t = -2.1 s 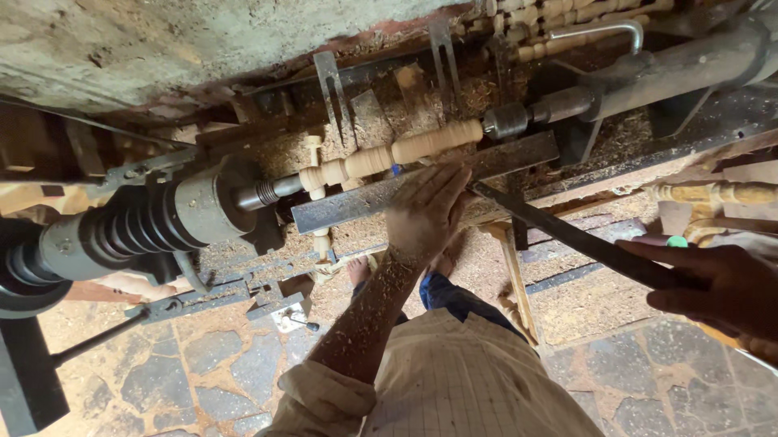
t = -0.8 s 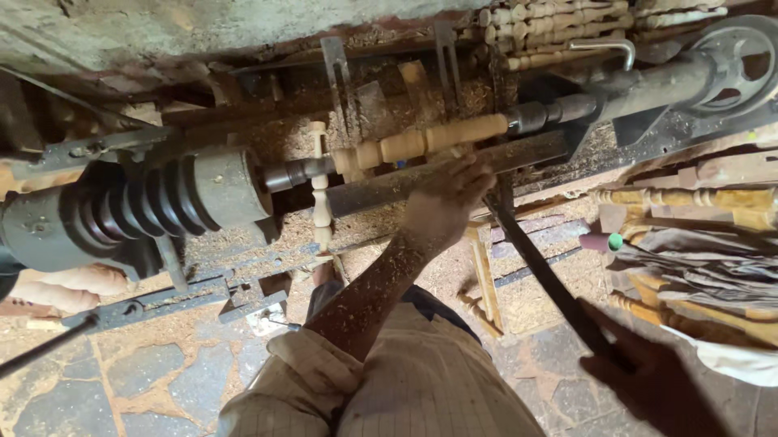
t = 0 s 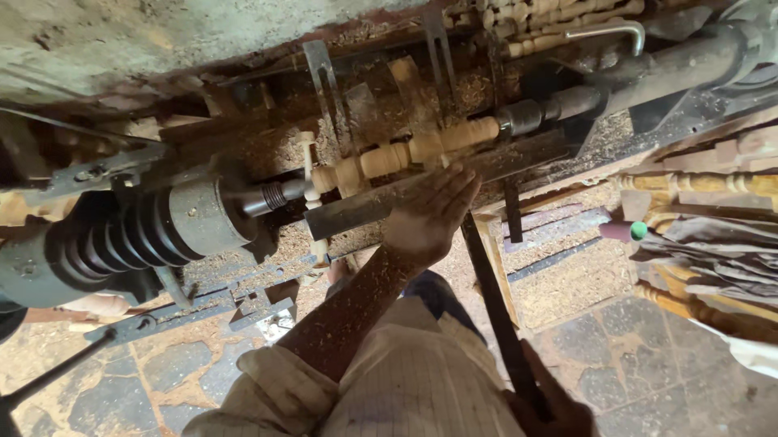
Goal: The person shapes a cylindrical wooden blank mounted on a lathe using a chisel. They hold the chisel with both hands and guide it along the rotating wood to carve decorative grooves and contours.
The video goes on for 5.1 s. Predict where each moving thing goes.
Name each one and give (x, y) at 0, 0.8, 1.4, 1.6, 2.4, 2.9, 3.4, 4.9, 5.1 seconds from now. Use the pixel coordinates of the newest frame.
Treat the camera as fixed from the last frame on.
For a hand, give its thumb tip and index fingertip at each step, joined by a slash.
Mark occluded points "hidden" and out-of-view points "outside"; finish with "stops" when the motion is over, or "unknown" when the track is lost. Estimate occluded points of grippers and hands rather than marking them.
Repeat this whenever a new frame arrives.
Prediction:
long dark metal chisel: (494, 291) (549, 262) (507, 286) (498, 283) (570, 250) (558, 257) (502, 278) (562, 246) (521, 272)
left hand: (463, 196)/(475, 181) (480, 193)/(488, 182) (500, 196)/(507, 180) (505, 198)/(511, 182) (499, 191)/(508, 175) (496, 193)/(499, 174) (506, 191)/(515, 172) (494, 191)/(491, 168) (483, 189)/(497, 176)
right hand: (506, 393)/(529, 347) (601, 349)/(608, 294) (504, 377)/(535, 338) (483, 377)/(521, 339) (624, 331)/(624, 283) (609, 334)/(611, 295) (493, 367)/(526, 336) (615, 310)/(609, 268) (540, 359)/(559, 318)

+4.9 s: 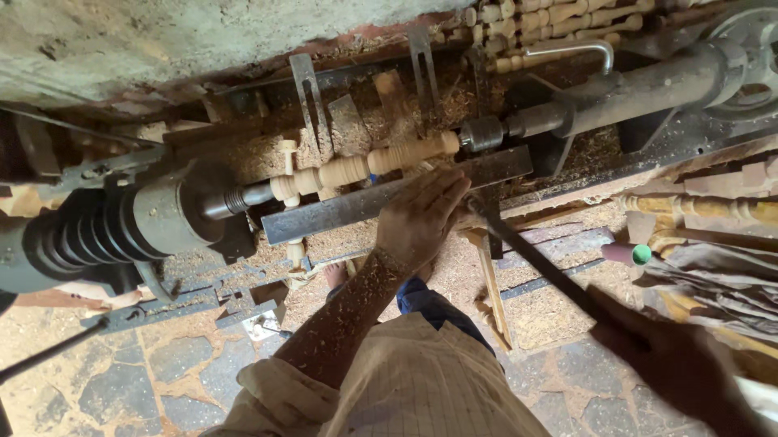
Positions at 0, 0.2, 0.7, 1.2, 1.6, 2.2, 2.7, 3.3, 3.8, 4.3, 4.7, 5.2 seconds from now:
long dark metal chisel: (537, 265) (494, 289) (489, 294) (488, 294) (453, 302) (521, 267) (475, 296) (492, 291) (530, 258) (483, 304) (466, 293) (523, 285)
left hand: (468, 205)/(466, 182) (457, 203)/(471, 191) (443, 205)/(455, 196) (436, 208)/(447, 193) (444, 216)/(455, 197) (463, 193)/(469, 183) (456, 205)/(468, 190) (469, 198)/(478, 185) (458, 200)/(457, 182) (460, 212)/(465, 191) (475, 210)/(483, 189) (472, 200)/(484, 188)
right hand: (594, 335)/(591, 290) (512, 380)/(536, 340) (510, 387)/(535, 337) (519, 388)/(542, 344) (448, 395)/(485, 362) (561, 358)/(574, 308) (476, 387)/(508, 351) (493, 385)/(529, 338) (584, 332)/(584, 281) (492, 387)/(521, 354) (449, 382)/(489, 350) (549, 379)/(570, 333)

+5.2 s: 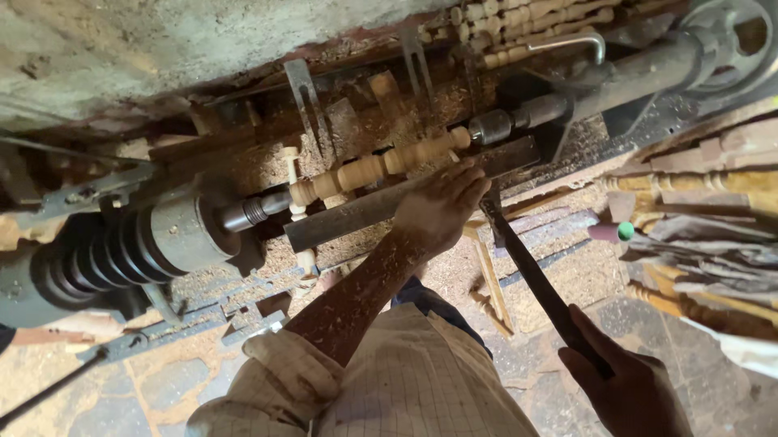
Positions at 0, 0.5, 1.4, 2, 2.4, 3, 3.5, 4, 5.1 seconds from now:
long dark metal chisel: (530, 269) (539, 220) (491, 281) (530, 240) (519, 267) (503, 274) (540, 249) (538, 216) (481, 303)
left hand: (475, 192)/(485, 180) (462, 182)/(461, 168) (471, 199)/(474, 185) (462, 180)/(463, 170) (473, 184)/(479, 172) (485, 194)/(490, 179) (470, 181)/(479, 170) (441, 167)/(446, 158) (446, 196)/(459, 185)
right hand: (563, 356)/(576, 310) (608, 276)/(594, 235) (494, 374)/(526, 329) (582, 312)/(584, 271) (546, 345)/(561, 299) (508, 362)/(538, 321) (591, 328)/(590, 278) (596, 267)/(582, 224) (487, 396)/(507, 349)

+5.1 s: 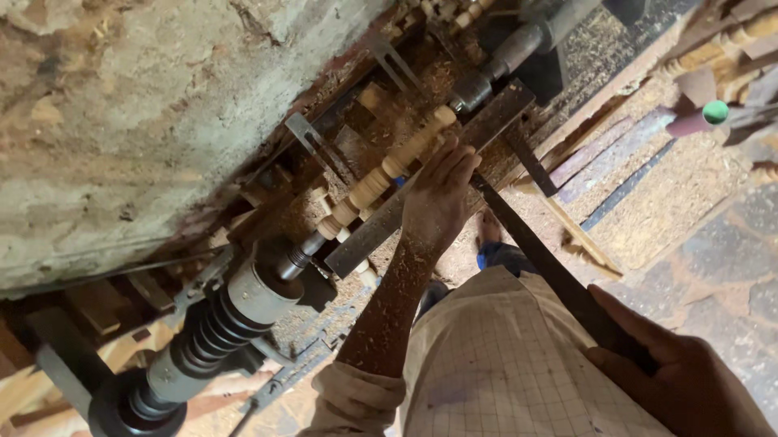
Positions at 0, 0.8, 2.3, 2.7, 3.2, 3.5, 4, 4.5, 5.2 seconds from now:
long dark metal chisel: (545, 261) (570, 186) (570, 234) (588, 180) (596, 196) (588, 227) (538, 254) (581, 227) (597, 160)
left hand: (466, 172)/(474, 155) (461, 162)/(457, 153) (478, 170)/(477, 157) (472, 166)/(464, 151) (491, 180)/(466, 151) (483, 168)/(481, 141) (489, 161)/(495, 138) (488, 153)/(496, 135) (466, 157)/(468, 138)
right hand: (589, 352)/(599, 297) (672, 217)/(642, 185) (657, 322)/(655, 268) (727, 216)/(696, 178) (714, 239)/(688, 200) (683, 305)/(683, 257) (571, 342)/(593, 294) (649, 314)/(655, 256) (718, 188)/(681, 148)

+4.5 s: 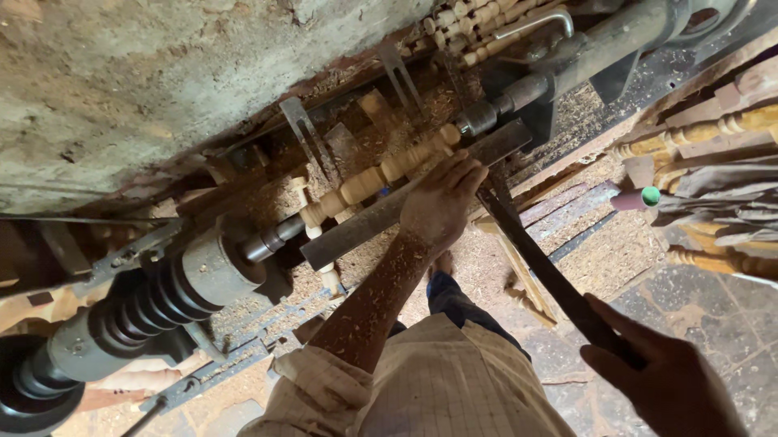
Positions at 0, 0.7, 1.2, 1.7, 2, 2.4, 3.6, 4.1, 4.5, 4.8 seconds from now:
long dark metal chisel: (542, 267) (562, 211) (538, 197) (526, 204) (511, 241) (498, 284) (463, 322) (468, 310) (515, 272) (484, 307)
left hand: (473, 183)/(483, 168) (454, 181)/(459, 164) (434, 190)/(431, 171) (428, 200)/(416, 176) (423, 207)/(418, 180) (426, 212)/(429, 197) (412, 225)/(430, 212) (413, 222)/(425, 211) (415, 226)/(418, 208) (411, 232)/(419, 210)
right hand: (587, 356)/(597, 305) (649, 258)/(624, 218) (633, 222)/(603, 194) (612, 232)/(595, 211) (594, 293)/(577, 252) (562, 361)/(555, 308) (489, 411)/(504, 357) (512, 407)/(522, 353) (597, 348)/(586, 303) (548, 398)/(552, 349)

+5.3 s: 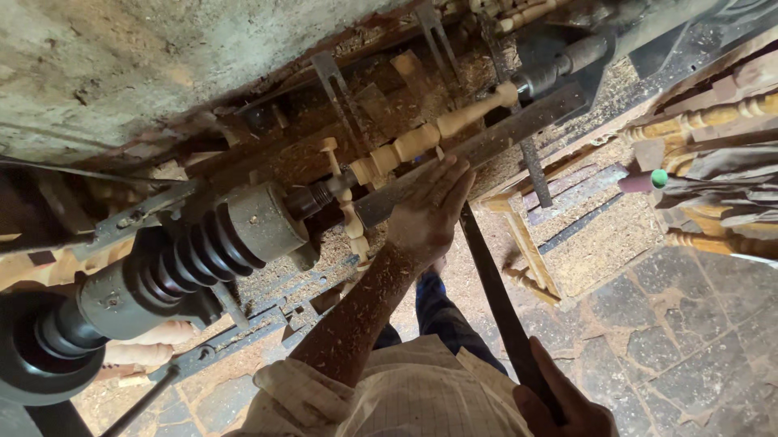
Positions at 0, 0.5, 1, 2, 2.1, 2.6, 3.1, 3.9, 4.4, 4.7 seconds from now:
long dark metal chisel: (496, 291) (507, 288) (539, 266) (524, 270) (540, 257) (554, 223) (508, 274) (553, 203) (550, 187) (545, 181)
left hand: (460, 189)/(471, 174) (464, 191)/(472, 174) (459, 185)/(467, 174) (461, 179)/(473, 161) (464, 179)/(474, 161) (453, 176)/(456, 163) (450, 180)/(461, 166) (444, 170)/(448, 157) (432, 172)/(436, 154) (429, 168)/(431, 152)
right hand: (521, 388)/(542, 345) (545, 385)/(561, 341) (616, 352)/(607, 305) (566, 361)/(575, 315) (602, 345)/(602, 297) (641, 279)/(621, 242) (555, 368)/(563, 323) (637, 249)/(615, 212) (638, 213)/(606, 188) (629, 202)/(596, 177)

